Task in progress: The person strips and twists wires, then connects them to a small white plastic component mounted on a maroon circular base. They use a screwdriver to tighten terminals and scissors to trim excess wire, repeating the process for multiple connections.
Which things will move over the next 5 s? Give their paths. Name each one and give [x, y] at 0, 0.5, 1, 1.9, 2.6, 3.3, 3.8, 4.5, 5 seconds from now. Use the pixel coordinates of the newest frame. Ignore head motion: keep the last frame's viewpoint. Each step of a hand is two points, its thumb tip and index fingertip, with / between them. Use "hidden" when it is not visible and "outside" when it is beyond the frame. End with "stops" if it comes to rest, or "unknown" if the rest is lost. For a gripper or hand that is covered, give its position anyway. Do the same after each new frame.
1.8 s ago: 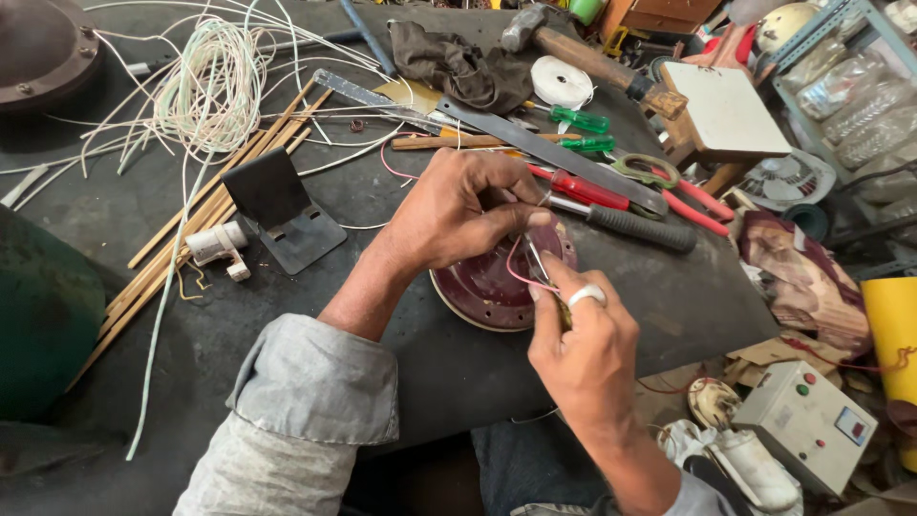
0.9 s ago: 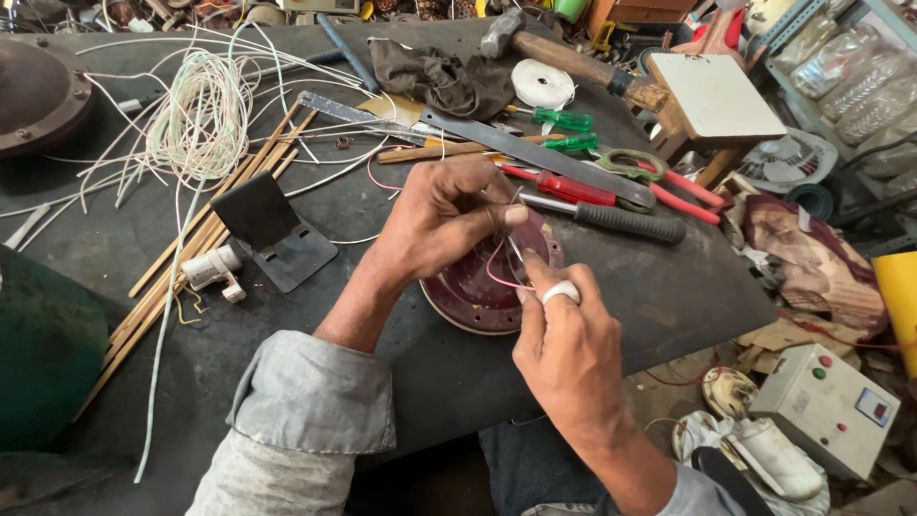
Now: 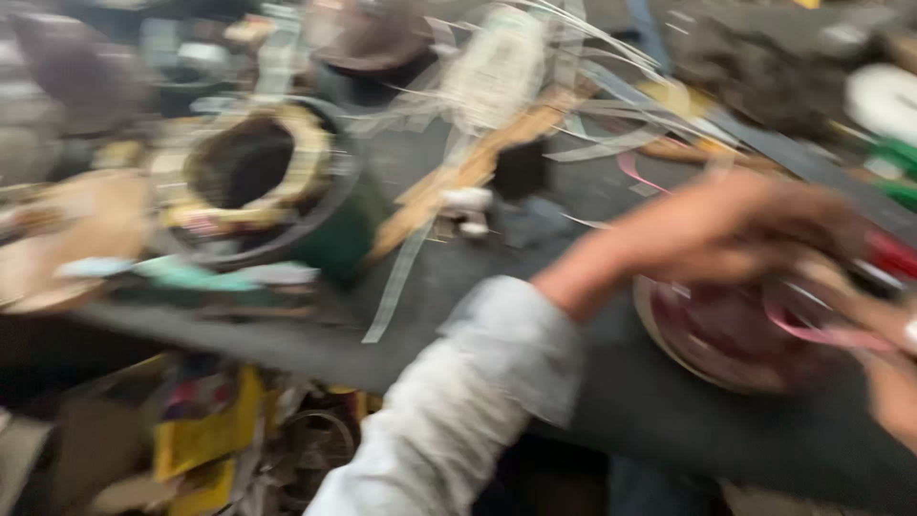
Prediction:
maroon circular fan motor with wire leads: [734, 315] [708, 319] [714, 319] [743, 320] [729, 325] [741, 329] [772, 328] [775, 354] [740, 314]
yellow-handled screwdriver: [803, 341] [807, 332] [835, 322] outside [848, 278] stops
left hand: [807, 263]/[859, 241] [800, 284]/[823, 266] [815, 283]/[840, 264] [807, 277]/[832, 258] [740, 282]/[782, 248] [798, 295]/[824, 268] [821, 313]/[843, 306] [805, 328]/[839, 317] [803, 338]/[842, 324]

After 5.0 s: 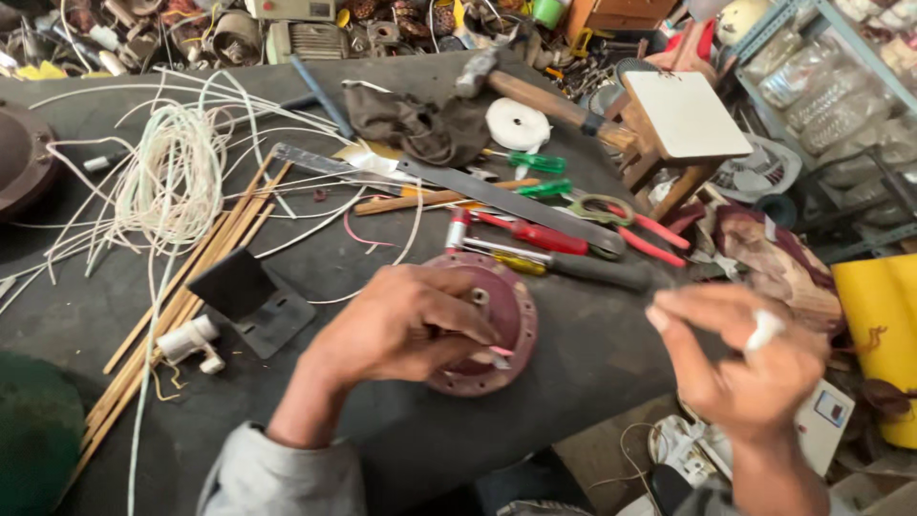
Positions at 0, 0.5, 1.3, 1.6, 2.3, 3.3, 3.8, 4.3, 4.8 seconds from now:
green-handled scissors: [585, 208] [585, 208] [585, 208] [585, 208] [622, 214] [630, 442] [537, 403] [536, 402] [581, 207]
right hand: [672, 296]/[679, 292] [630, 174]/[614, 162] [585, 300]/[578, 279] [623, 234]/[608, 207] [656, 250]/[644, 205] [604, 478]/[641, 449] [537, 434]/[563, 419] [546, 418]/[572, 416] [602, 242]/[604, 208]

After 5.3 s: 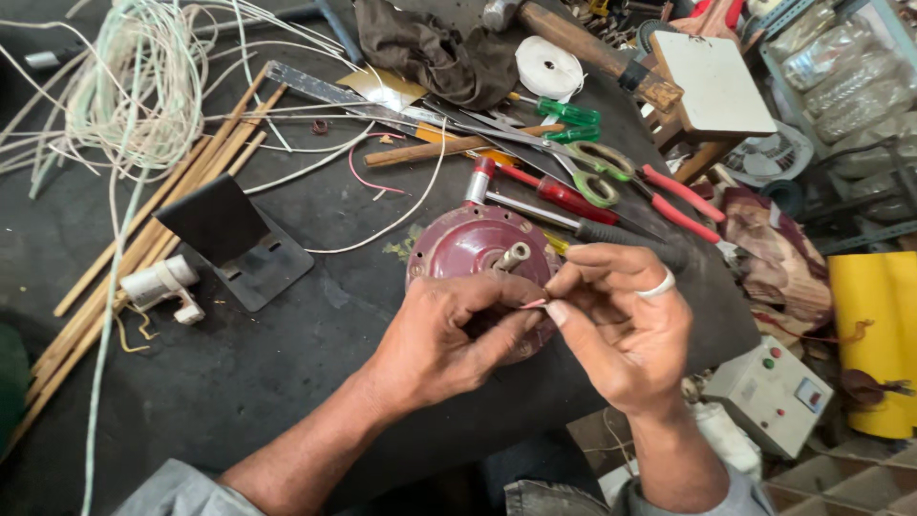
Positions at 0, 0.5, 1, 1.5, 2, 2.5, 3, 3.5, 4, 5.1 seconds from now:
left hand: [530, 318]/[532, 303] [523, 328]/[520, 307] [521, 340]/[520, 308] [507, 317]/[511, 295] [515, 311]/[511, 297] [534, 320]/[529, 307] [537, 326]/[538, 314] [531, 335]/[524, 314] [513, 308]/[507, 294] [536, 316]/[531, 301]
right hand: [559, 309]/[580, 252] [538, 326]/[591, 257] [526, 323]/[582, 246] [692, 274]/[705, 241] [660, 302]/[743, 233] [563, 318]/[635, 233] [556, 321]/[606, 249] [534, 322]/[556, 254] [698, 272]/[711, 234] [560, 316]/[622, 222]

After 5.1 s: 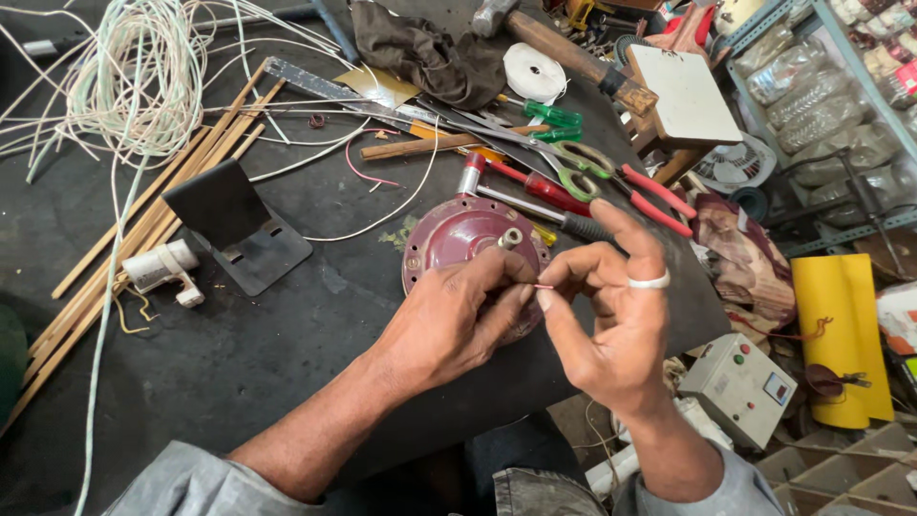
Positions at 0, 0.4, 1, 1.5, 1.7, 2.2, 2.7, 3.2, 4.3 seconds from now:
white capacitor with plastic clamp and yellow leads: [160, 267] [160, 267] [160, 267] [160, 267] [160, 267] [160, 267] [160, 267] [147, 264] [489, 146]
left hand: [525, 295]/[521, 281] [526, 306]/[519, 280] [523, 301]/[520, 279] [502, 278]/[512, 267] [500, 275]/[504, 259] [531, 280]/[533, 259] [558, 345]/[579, 291] [560, 338]/[572, 282] [506, 256]/[494, 206]
right hand: [547, 297]/[603, 207] [535, 298]/[574, 216] [541, 305]/[550, 274] [585, 331]/[606, 262] [666, 311]/[666, 273] [559, 331]/[536, 284] [238, 266]/[165, 276] [205, 258]/[118, 271] [513, 165]/[528, 144]

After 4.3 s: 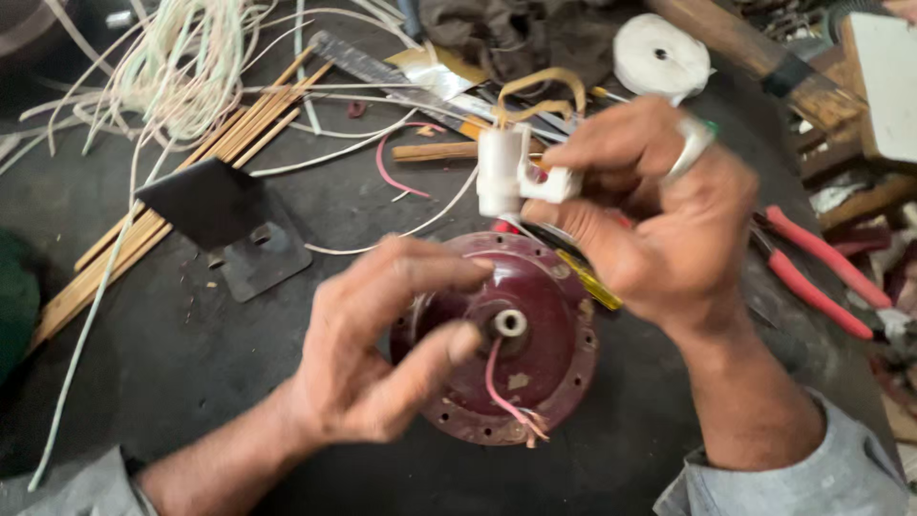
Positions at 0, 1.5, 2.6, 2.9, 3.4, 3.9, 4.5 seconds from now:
yellow-handled screwdriver: [580, 275] hidden hidden hidden hidden [554, 262] [488, 412]
white capacitor with plastic clamp and yellow leads: [509, 172] [476, 360] [468, 358] [450, 359] [428, 342] [413, 349] [403, 354]
left hand: [482, 344]/[476, 270] [451, 348]/[438, 299] [505, 390]/[487, 290] [483, 377]/[466, 289] [461, 359]/[467, 260] [450, 343]/[436, 296] [454, 353]/[426, 307]
right hand: [543, 203]/[567, 176] [510, 350]/[496, 305] [512, 342]/[502, 303] [488, 338]/[483, 297] [470, 339]/[463, 293] [560, 272]/[566, 227] [494, 446]/[489, 406]

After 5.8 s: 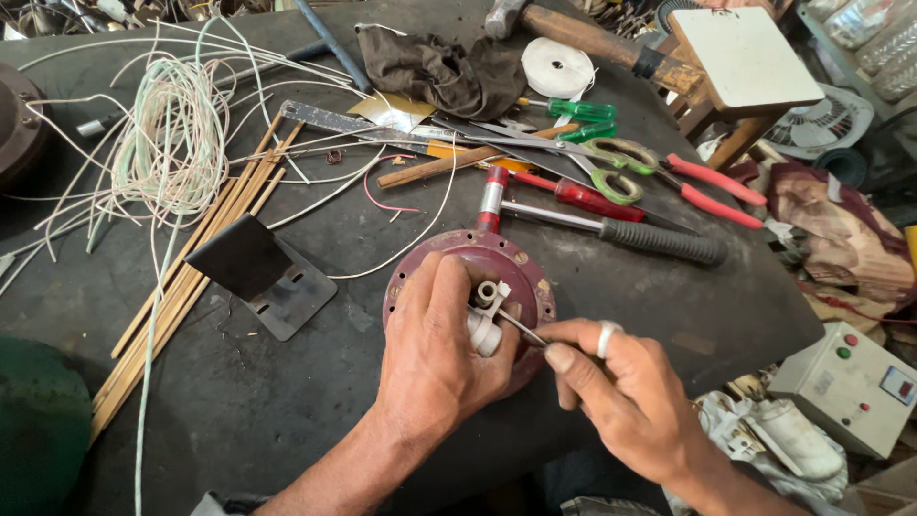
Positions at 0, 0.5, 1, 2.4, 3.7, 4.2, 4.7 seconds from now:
yellow-handled screwdriver: [559, 353] [575, 353] [569, 356] [572, 350] [566, 357] [564, 349] [566, 306]
right hand: [556, 356]/[543, 337] [560, 355]/[549, 343] [557, 349]/[543, 334] [557, 351]/[539, 332] [548, 341]/[528, 334] [558, 357]/[537, 329] [560, 315]/[544, 295]

